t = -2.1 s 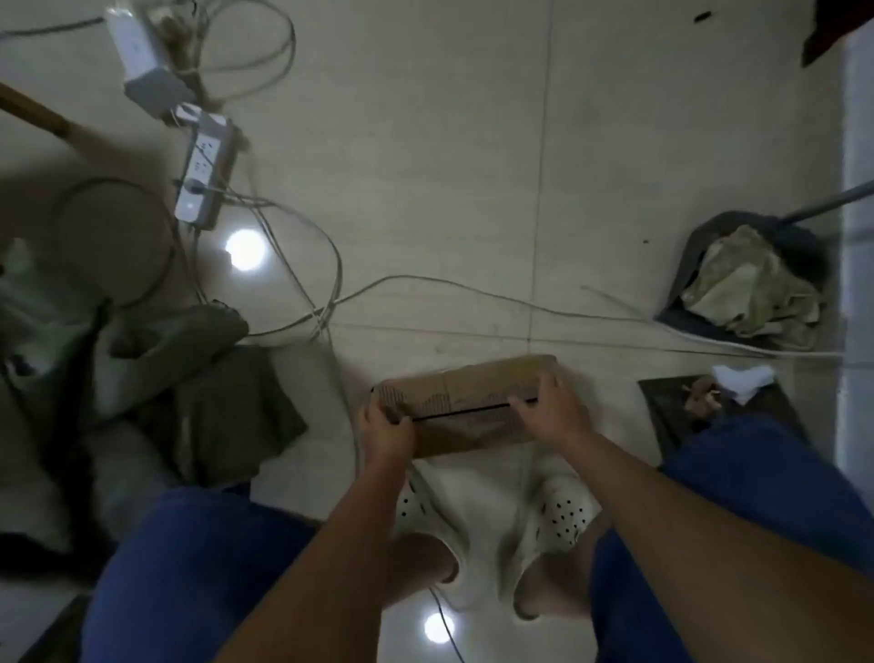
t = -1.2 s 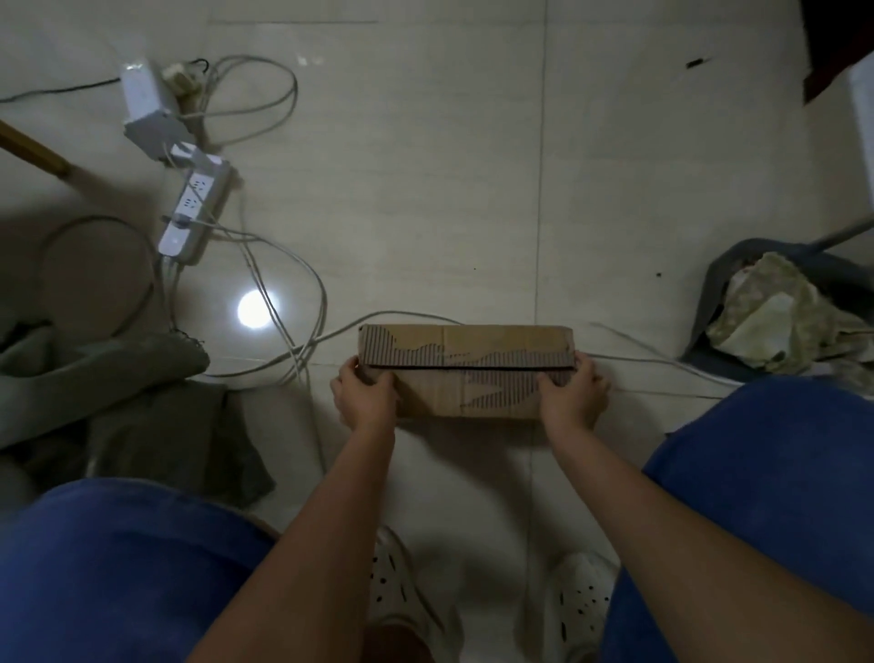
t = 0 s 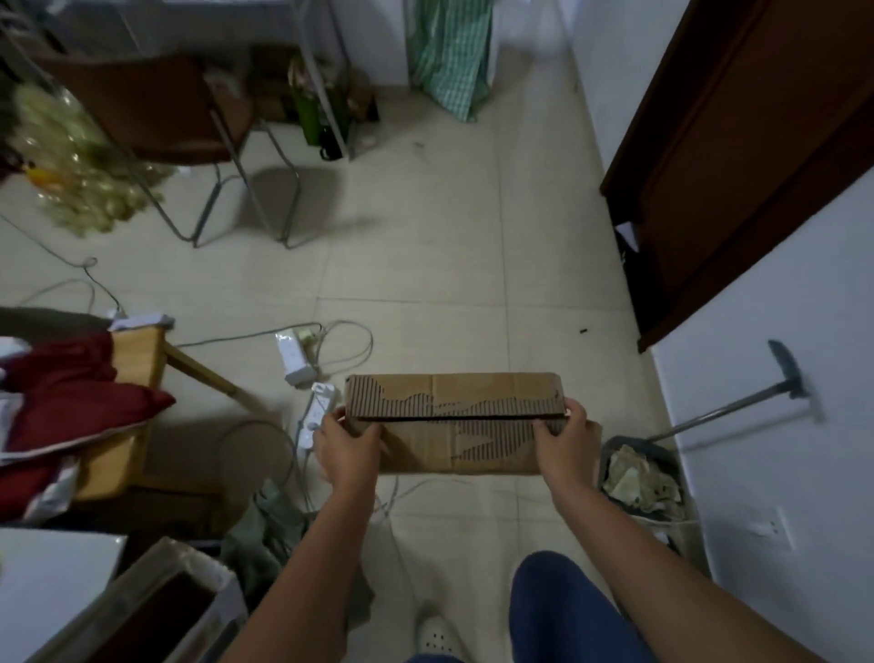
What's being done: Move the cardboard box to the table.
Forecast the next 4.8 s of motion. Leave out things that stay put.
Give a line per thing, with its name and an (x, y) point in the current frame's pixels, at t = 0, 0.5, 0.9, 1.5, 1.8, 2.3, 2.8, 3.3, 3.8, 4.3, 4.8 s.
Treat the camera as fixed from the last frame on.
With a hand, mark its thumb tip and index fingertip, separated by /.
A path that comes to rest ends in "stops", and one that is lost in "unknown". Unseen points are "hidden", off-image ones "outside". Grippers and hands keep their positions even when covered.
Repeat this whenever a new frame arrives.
long cardboard box with torn corrugated top: (456, 422) (464, 277) (443, 194) (359, 74) (336, 37) outside outside outside outside outside outside
left hand: (375, 424)/(349, 410) (386, 285)/(357, 279) (370, 204)/(343, 202) (298, 77)/(279, 76) (283, 44)/(265, 45) outside outside outside outside outside outside
right hand: (541, 418)/(564, 399) (540, 266)/(559, 254) (512, 187)/(528, 177) (422, 75)/(439, 71) (394, 38)/(408, 35) outside outside outside outside outside outside

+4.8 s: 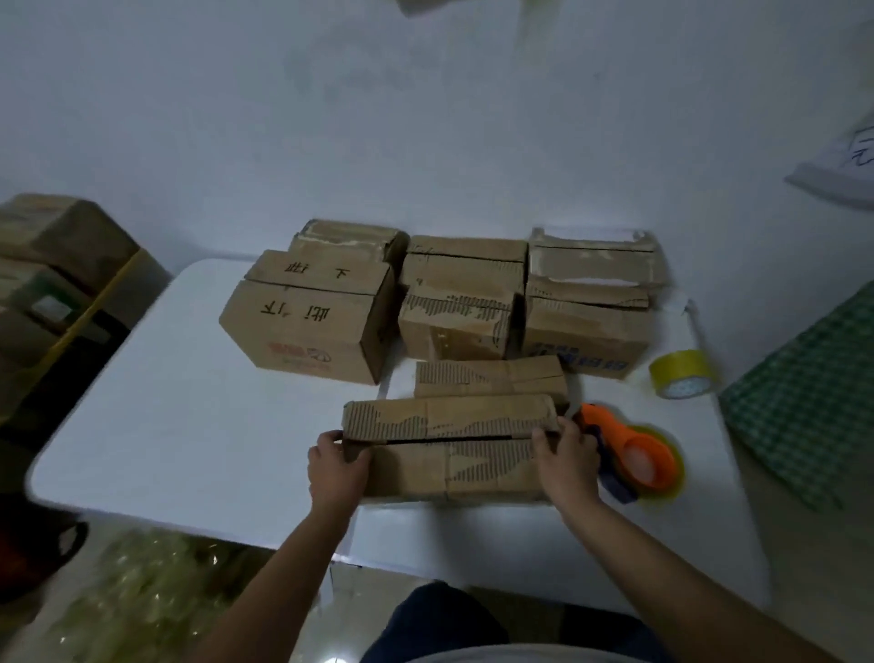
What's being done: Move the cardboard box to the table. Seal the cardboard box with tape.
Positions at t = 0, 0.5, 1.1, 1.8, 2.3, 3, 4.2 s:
long cardboard box with torn corrugated top: (449, 447) (445, 443) (459, 433) (441, 448) (431, 451) (419, 442) (419, 442)
orange and blue tape dispenser: (621, 451) (617, 444) (616, 440) (476, 405) (434, 400) (424, 415) (450, 382)
yellow tape roll: (650, 462) (650, 462) (657, 455) (492, 443) (452, 435) (447, 444) (434, 411)
left hand: (366, 447)/(346, 435) (451, 499)/(461, 425) (450, 486)/(456, 415) (444, 485)/(449, 415) (361, 445)/(374, 413) (357, 388)/(372, 401) (396, 382)/(410, 382)
right hand: (538, 427)/(559, 419) (592, 464)/(597, 459) (606, 421)/(593, 437) (470, 377)/(495, 411) (411, 372)/(443, 398) (405, 387)/(432, 404) (443, 344)/(434, 359)

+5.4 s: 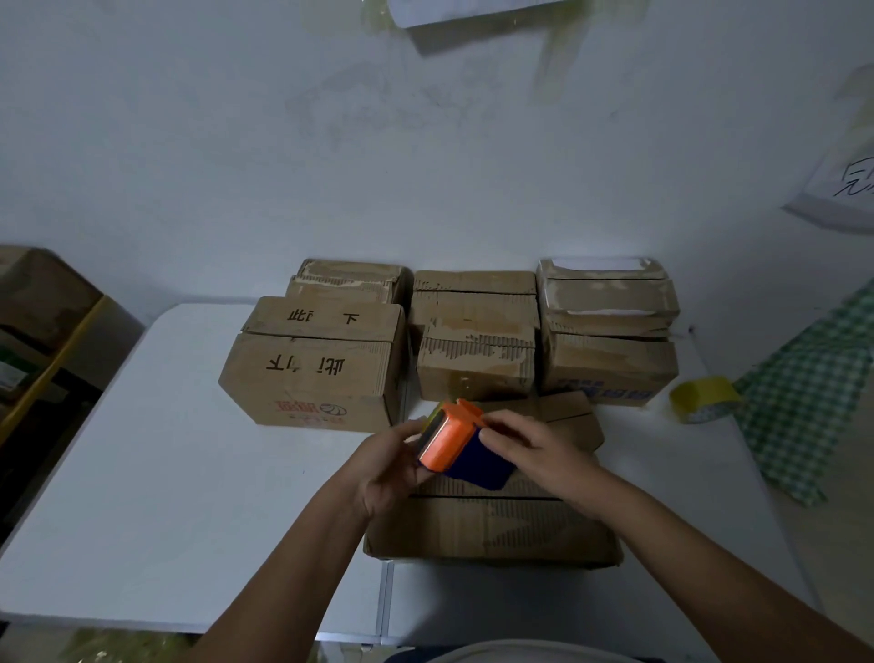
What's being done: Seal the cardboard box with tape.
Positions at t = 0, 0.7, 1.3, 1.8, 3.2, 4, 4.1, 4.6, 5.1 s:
orange and blue tape dispenser: (464, 446) (502, 476) (517, 490) (522, 489) (501, 467) (483, 464) (482, 466) (481, 462) (465, 453)
yellow tape roll: (440, 417) (474, 435) (479, 457) (482, 457) (485, 430) (479, 417) (477, 420) (475, 421) (459, 417)
left hand: (433, 421)/(445, 429) (440, 426)/(446, 390) (464, 442)/(478, 393) (468, 459)/(478, 407) (469, 448)/(475, 422) (466, 435)/(465, 433) (467, 435)/(465, 433) (463, 440)/(459, 433) (442, 416)/(435, 413)
right hand: (480, 429)/(467, 421) (480, 414)/(476, 415) (473, 447)/(469, 442) (481, 459)/(474, 438) (496, 432)/(483, 429) (484, 425)/(480, 410) (483, 427)/(479, 414) (484, 427)/(480, 417) (500, 470)/(487, 417)

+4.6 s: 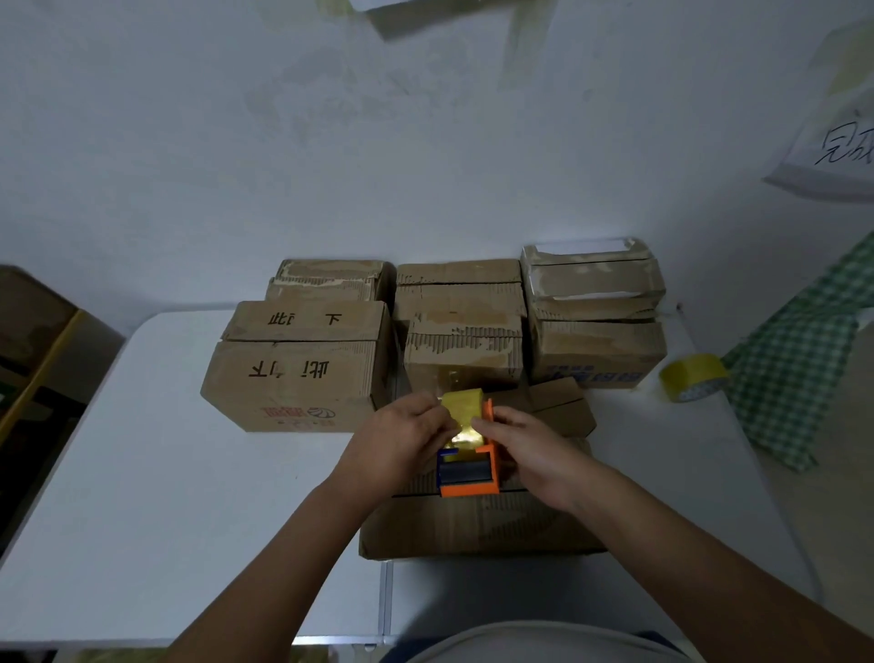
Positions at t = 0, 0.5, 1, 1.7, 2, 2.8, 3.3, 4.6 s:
orange and blue tape dispenser: (471, 458) (455, 450) (459, 457) (463, 459) (460, 465) (465, 458) (509, 438) (801, 432)
yellow tape roll: (463, 417) (447, 417) (456, 426) (461, 424) (460, 430) (452, 429) (483, 460) (745, 414)
left hand: (451, 438)/(447, 431) (429, 414)/(422, 412) (436, 428)/(434, 428) (442, 421)/(441, 422) (446, 423)/(441, 420) (444, 397)/(440, 402) (445, 396)/(441, 362) (682, 476)/(696, 412)
right hand: (472, 423)/(468, 412) (491, 464)/(476, 411) (456, 495)/(455, 426) (464, 495)/(458, 435) (461, 501)/(453, 440) (465, 496)/(460, 425) (499, 439)/(485, 421) (794, 409)/(772, 436)

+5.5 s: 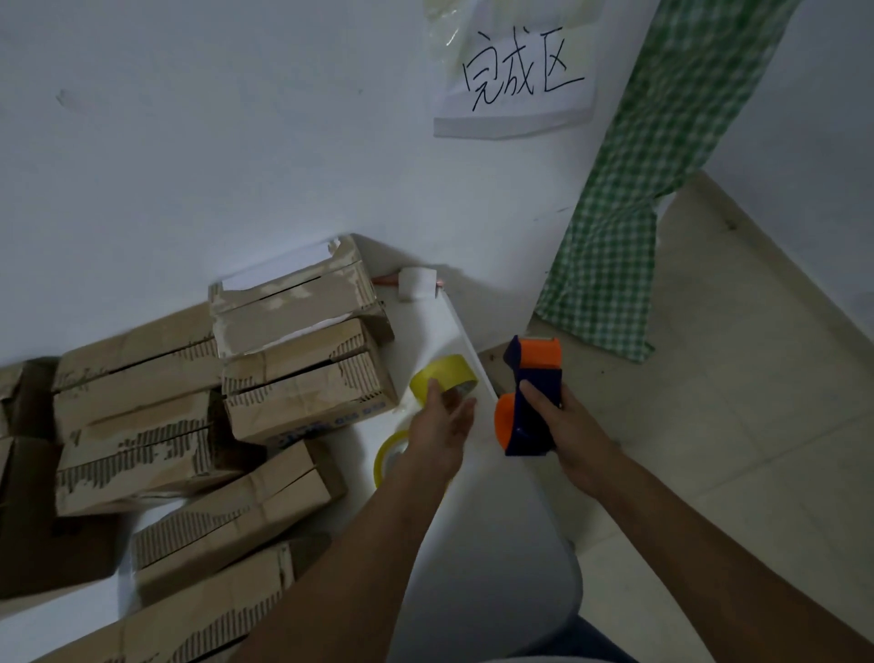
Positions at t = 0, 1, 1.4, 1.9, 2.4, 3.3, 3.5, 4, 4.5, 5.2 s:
orange and blue tape dispenser: (531, 396) (516, 399) (514, 416) (504, 437) (532, 429) (472, 473) (434, 504) (318, 552) outside outside
yellow tape roll: (442, 380) (455, 427) (462, 416) (472, 454) (492, 444) (437, 467) (406, 477) (268, 526) (102, 585) (50, 602)
left hand: (436, 380)/(462, 392) (445, 443)/(453, 440) (464, 435)/(459, 443) (476, 442)/(479, 460) (430, 446)/(433, 452) (415, 456)/(424, 447) (376, 445)/(380, 444) (172, 497)/(174, 499) outside outside
right hand: (520, 384)/(524, 373) (492, 410)/(518, 380) (487, 430)/(515, 396) (514, 412)/(485, 422) (536, 488)/(512, 452) (469, 524)/(449, 473) (423, 539)/(415, 491) (298, 610)/(325, 516) outside/(90, 602) outside/(49, 630)

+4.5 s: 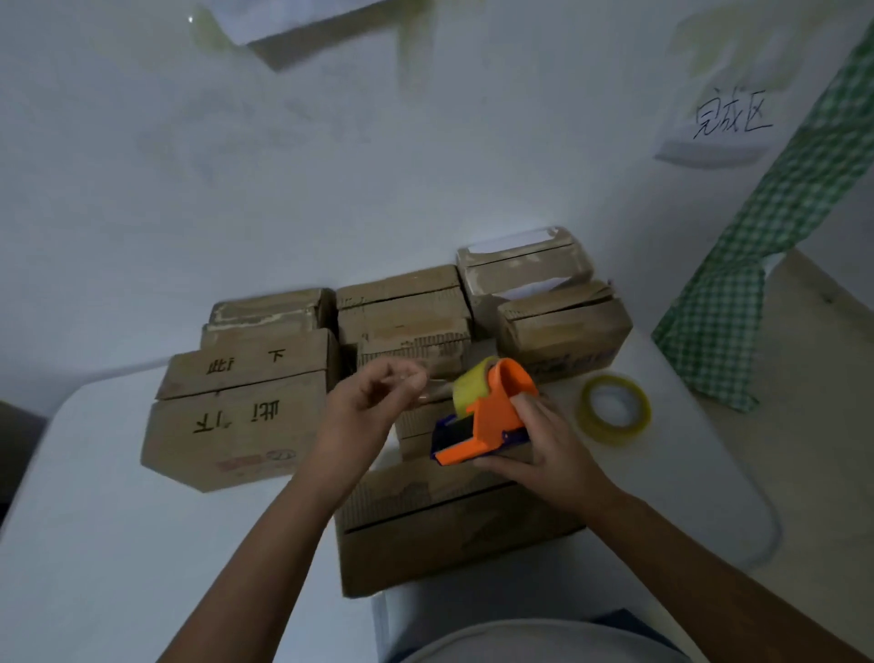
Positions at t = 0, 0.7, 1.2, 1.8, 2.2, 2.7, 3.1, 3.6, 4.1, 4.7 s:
orange and blue tape dispenser: (488, 420) (438, 432) (462, 416) (474, 456) (450, 490) stops
yellow tape roll: (477, 387) (428, 399) (447, 388) hidden hidden hidden hidden hidden hidden hidden
left hand: (418, 381)/(425, 380) (364, 379)/(374, 385) (404, 395)/(409, 395) (284, 454)/(294, 460) (276, 552)/(283, 550) (283, 551)/(284, 554) (273, 548)/(278, 551) (344, 539)/(355, 544) (347, 545)/(337, 537) (361, 512)/(354, 508)
right hand: (472, 453)/(487, 385) (423, 469)/(442, 409) (455, 448)/(460, 380) (465, 480)/(494, 456) (427, 477)/(466, 464) (425, 484)/(461, 471) stops

